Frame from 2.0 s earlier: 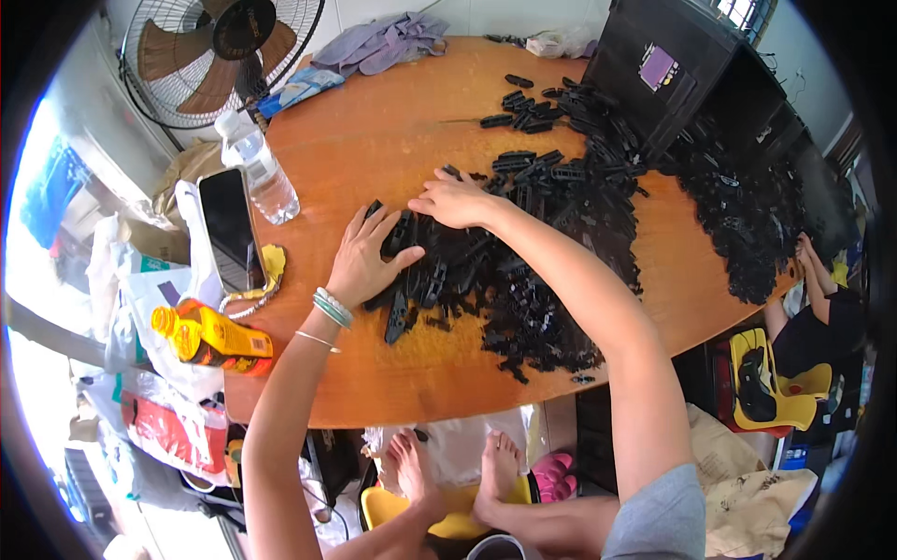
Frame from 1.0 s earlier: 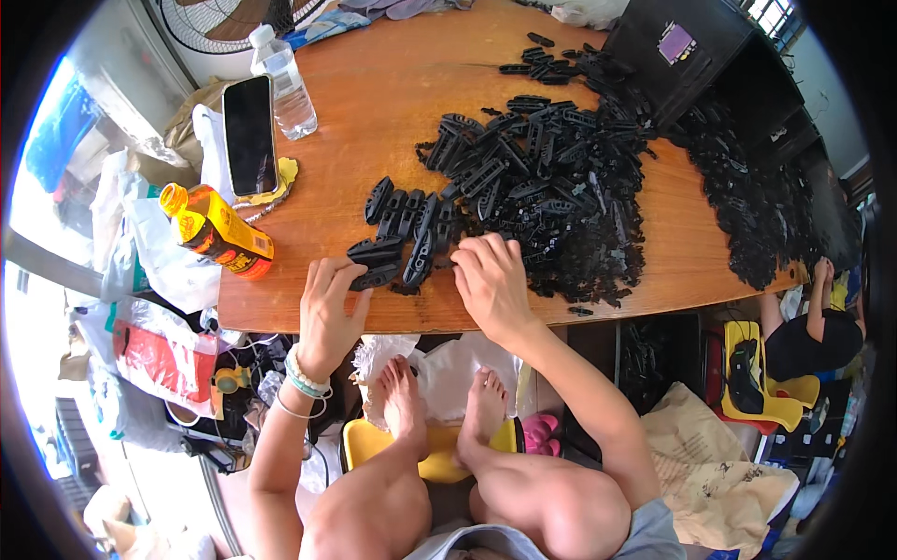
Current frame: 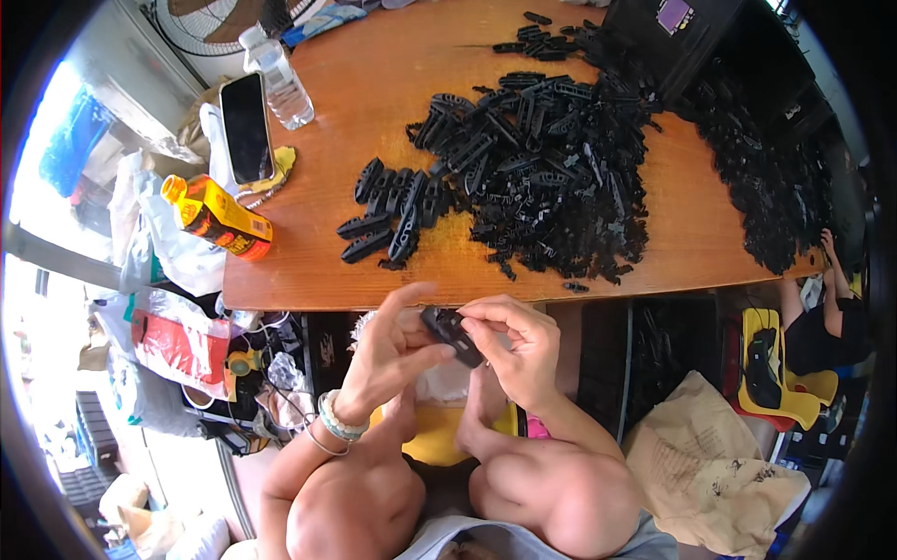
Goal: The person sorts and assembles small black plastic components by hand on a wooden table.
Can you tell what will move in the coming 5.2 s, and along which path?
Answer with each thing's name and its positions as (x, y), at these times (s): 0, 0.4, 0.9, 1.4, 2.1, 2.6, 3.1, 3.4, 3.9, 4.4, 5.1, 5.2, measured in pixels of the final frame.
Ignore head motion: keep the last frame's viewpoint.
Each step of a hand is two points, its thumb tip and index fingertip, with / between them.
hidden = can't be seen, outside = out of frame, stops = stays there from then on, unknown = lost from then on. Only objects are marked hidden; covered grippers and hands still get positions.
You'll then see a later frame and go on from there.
black oblong plastic housing: (451, 336) (435, 338) (447, 346) (431, 341) hidden hidden hidden hidden hidden hidden hidden hidden
black oblong plastic housing: (404, 235) (404, 235) (404, 235) (405, 243) (436, 266) (442, 312) (437, 315) (435, 312) (450, 341) hidden hidden hidden
black oblong plastic housing: (367, 245) (367, 245) (367, 245) (367, 245) (367, 245) (367, 245) (367, 245) (367, 245) (367, 245) (362, 254) (436, 302) (444, 305)
small black plastic insert: hidden hidden hidden (507, 270) (494, 284) (459, 309) (451, 316) hidden hidden hidden hidden hidden
small black plastic insert: hidden hidden hidden hidden (494, 259) (494, 259) (494, 259) (494, 259) (494, 259) (492, 269) (458, 307) (458, 304)
left hand: (448, 348)/(441, 314) (444, 352)/(440, 323) (442, 357)/(444, 335) (413, 252)/(398, 232) (430, 290)/(422, 270) (458, 330)/(450, 300) (452, 330)/(447, 304) (447, 327)/(443, 305) (412, 318)/(399, 305) (349, 265)/(344, 256) (433, 326)/(419, 307) (441, 336)/(431, 314)
right hand: (467, 318)/(466, 306) (471, 341)/(466, 330) (467, 358)/(466, 333) (517, 278)/(523, 272) (511, 293)/(502, 278) (472, 314)/(468, 299) (469, 318)/(468, 304) (467, 322)/(467, 302) (477, 337)/(476, 322) (510, 274)/(509, 267) (471, 320)/(472, 303) (468, 319)/(469, 303)

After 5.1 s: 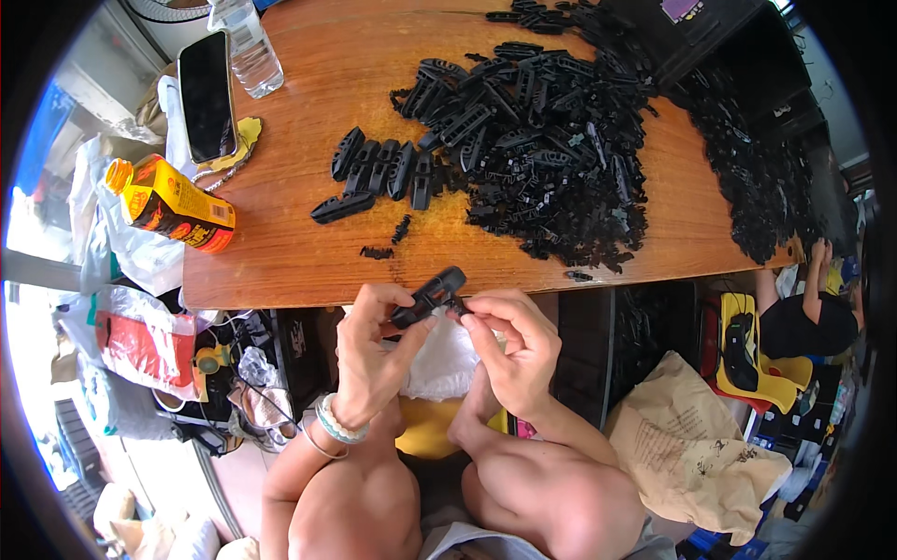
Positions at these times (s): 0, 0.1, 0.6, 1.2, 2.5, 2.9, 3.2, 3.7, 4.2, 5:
black oblong plastic housing: (429, 297) (438, 299) (421, 331) (426, 328) hidden hidden hidden hidden hidden hidden
black oblong plastic housing: (343, 206) (343, 206) (343, 206) (343, 206) (410, 280) (404, 296) (413, 305) (437, 326) hidden hidden
black oblong plastic housing: (346, 153) (346, 153) (346, 153) (346, 153) (346, 153) (346, 153) (346, 153) (346, 153) (347, 185) (405, 289)
small black plastic insert: (457, 304) (457, 301) (435, 330) hidden hidden hidden hidden hidden hidden hidden
small black plastic insert: (401, 228) (401, 228) (401, 228) (401, 228) (421, 287) (420, 294) hidden hidden hidden hidden
small black plastic insert: (377, 252) (377, 252) (377, 252) (377, 252) (377, 252) (377, 252) (377, 252) (377, 252) (443, 257) (423, 284)
left hand: (425, 323)/(408, 302) (434, 334)/(422, 309) (435, 344)/(418, 311) (426, 335)/(420, 311) (416, 305)/(402, 274) (415, 308)/(409, 281) (412, 315)/(411, 296) (324, 174)/(317, 173) (349, 208)/(330, 188) (419, 303)/(413, 279)
right hand: (470, 316)/(472, 298) (467, 315)/(468, 298) (461, 334)/(452, 322) (450, 335)/(448, 315) (442, 291)/(441, 274) (447, 297)/(444, 286) (434, 319)/(436, 287) (417, 290)/(419, 276) (452, 264)/(445, 242) (441, 305)/(439, 278)

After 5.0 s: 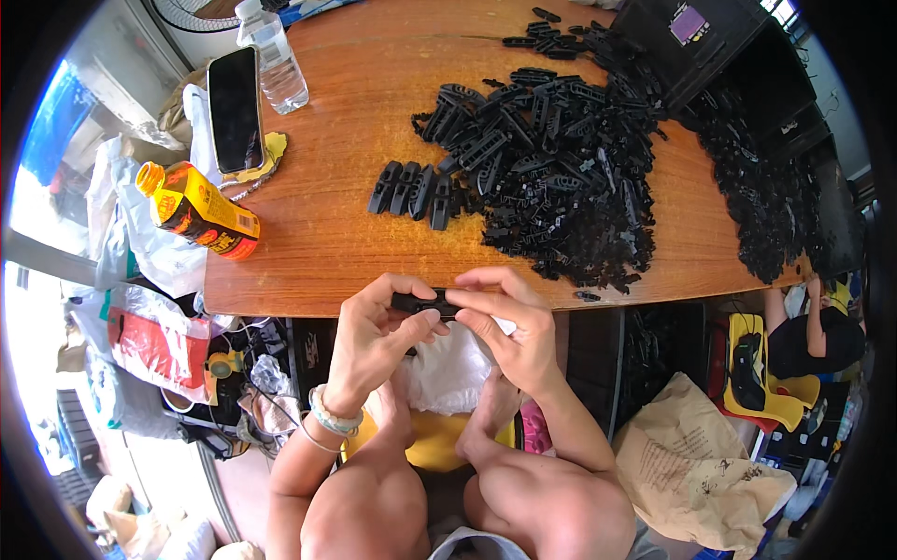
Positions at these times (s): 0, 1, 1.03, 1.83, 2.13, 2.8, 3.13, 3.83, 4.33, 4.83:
black oblong plastic housing: (384, 186) (383, 199) (389, 216) (443, 297) (449, 321) hidden hidden hidden hidden hidden
black oblong plastic housing: (404, 188) (404, 188) (404, 188) (404, 188) (404, 188) (402, 210) (435, 280) (446, 311) (451, 317) (456, 343)
small black plastic insert: hidden hidden hidden (491, 247) (491, 247) (491, 265) (487, 274) (460, 309) hidden hidden
left hand: (435, 317)/(431, 294) (369, 207)/(358, 201) (377, 220)/(368, 211) (438, 311)/(434, 290) (434, 316)/(432, 296) (381, 229)/(377, 217) (434, 303)/(428, 272) (453, 327)/(444, 296) (447, 324)/(445, 308) (418, 218)/(402, 221)
right hand: (456, 319)/(455, 294) (515, 246)/(518, 241) (514, 250)/(518, 244) (462, 316)/(466, 286) (467, 341)/(466, 315) (502, 254)/(495, 243) (504, 281)/(494, 269) (482, 312)/(480, 300) (471, 321)/(472, 301) (497, 298)/(495, 281)

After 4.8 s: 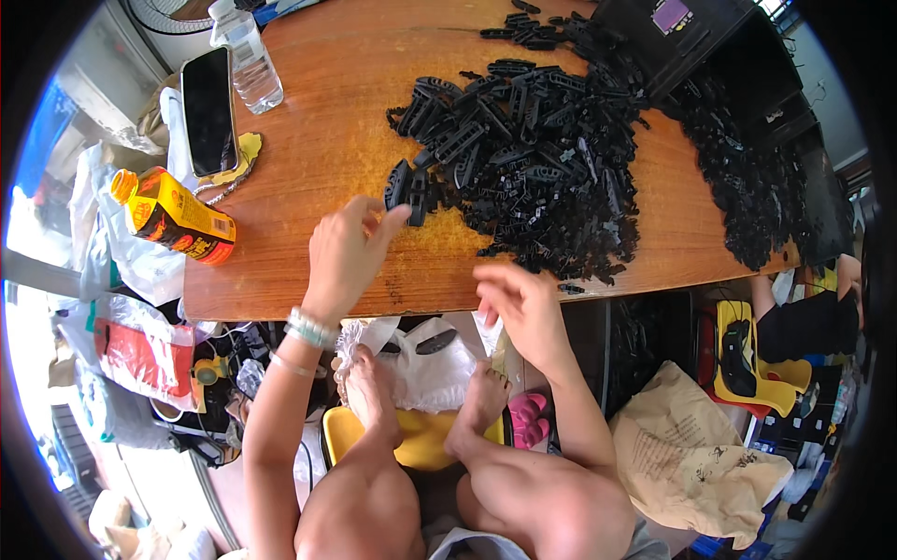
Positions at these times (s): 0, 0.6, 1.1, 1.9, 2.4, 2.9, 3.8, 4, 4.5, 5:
black oblong plastic housing: (398, 183) (403, 248) (438, 297) (436, 295) (419, 362) hidden hidden hidden hidden hidden
black oblong plastic housing: (418, 199) (418, 199) (418, 199) (418, 199) (417, 188) (390, 251) (426, 314) (429, 314) (430, 349) hidden
small black plastic insert: (491, 251) (491, 262) (455, 290) hidden hidden hidden hidden hidden hidden hidden
left hand: (392, 215)/(377, 219) (388, 270)/(377, 240) (425, 316)/(424, 289) (429, 306)/(421, 291) (417, 206)/(389, 201) (392, 261)/(375, 255) (441, 328)/(425, 301) (430, 323)/(418, 303) (423, 151)/(421, 120) (410, 174)/(412, 142)
right hand: (476, 294)/(474, 277) (506, 256)/(499, 246) (460, 296)/(461, 283) (453, 300)/(454, 280) (487, 296)/(486, 279) (512, 243)/(517, 238) (457, 313)/(454, 296) (450, 327)/(453, 299) (506, 261)/(499, 239) (482, 253)/(484, 241)

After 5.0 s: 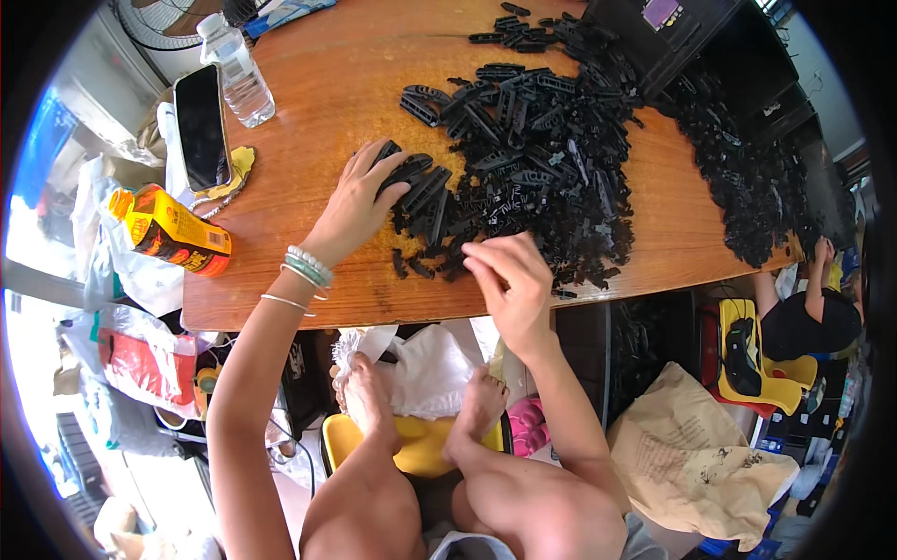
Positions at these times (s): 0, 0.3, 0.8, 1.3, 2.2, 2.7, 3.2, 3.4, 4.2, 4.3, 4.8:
black oblong plastic housing: (384, 157) (343, 154) (380, 300) (402, 334) (417, 349) hidden hidden hidden hidden hidden hidden
black oblong plastic housing: hidden (361, 160) (361, 160) (361, 160) (361, 160) (357, 169) (407, 305) (410, 316) (412, 320) (418, 353) hidden
small black plastic insert: hidden hidden (452, 296) (416, 331) hidden hidden hidden hidden hidden hidden hidden
small black plastic insert: hidden hidden hidden hidden hidden (450, 267) (426, 304) (427, 307) hidden hidden hidden
left hand: (399, 183)/(400, 150) (352, 167)/(349, 140) (384, 318)/(377, 282) (413, 346)/(411, 320) (349, 209)/(338, 204) (347, 190)/(344, 175) (405, 315)/(406, 259) (419, 332)/(398, 287) (415, 333)/(403, 305) (396, 321)/(388, 298) (382, 208)/(365, 195)
right hand: (471, 260)/(472, 248) (448, 289)/(456, 281) (467, 311)/(466, 301) (435, 333)/(429, 322) (430, 309)/(438, 293) (448, 262)/(447, 252) (445, 304)/(439, 292) (444, 307)/(441, 298) (437, 332)/(436, 310) (437, 344)/(435, 325) (416, 274)/(405, 255)

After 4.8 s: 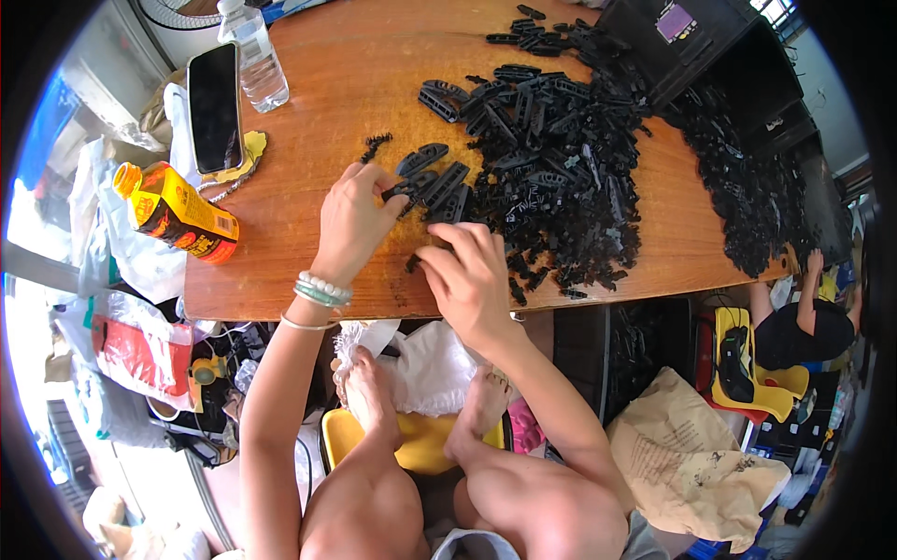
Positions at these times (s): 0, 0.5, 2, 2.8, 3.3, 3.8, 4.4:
black oblong plastic housing: (408, 186) (425, 278) hidden hidden hidden hidden hidden
black oblong plastic housing: (422, 158) (422, 158) (408, 153) (426, 275) (446, 309) (428, 302) (434, 349)
small black plastic insert: (413, 262) (446, 278) hidden hidden hidden hidden hidden
small black plastic insert: hidden hidden hidden (451, 267) (450, 295) hidden hidden
left hand: (399, 201)/(381, 187) (413, 291)/(411, 260) (411, 163)/(390, 157) (425, 291)/(418, 266) (459, 326)/(447, 294) (437, 315)/(427, 293) (442, 271)/(426, 246)
right hand: (432, 268)/(423, 249) (460, 288)/(467, 280) (477, 226)/(482, 217) (468, 274)/(465, 262) (467, 295)/(464, 287) (459, 311)/(466, 287) (469, 334)/(465, 319)

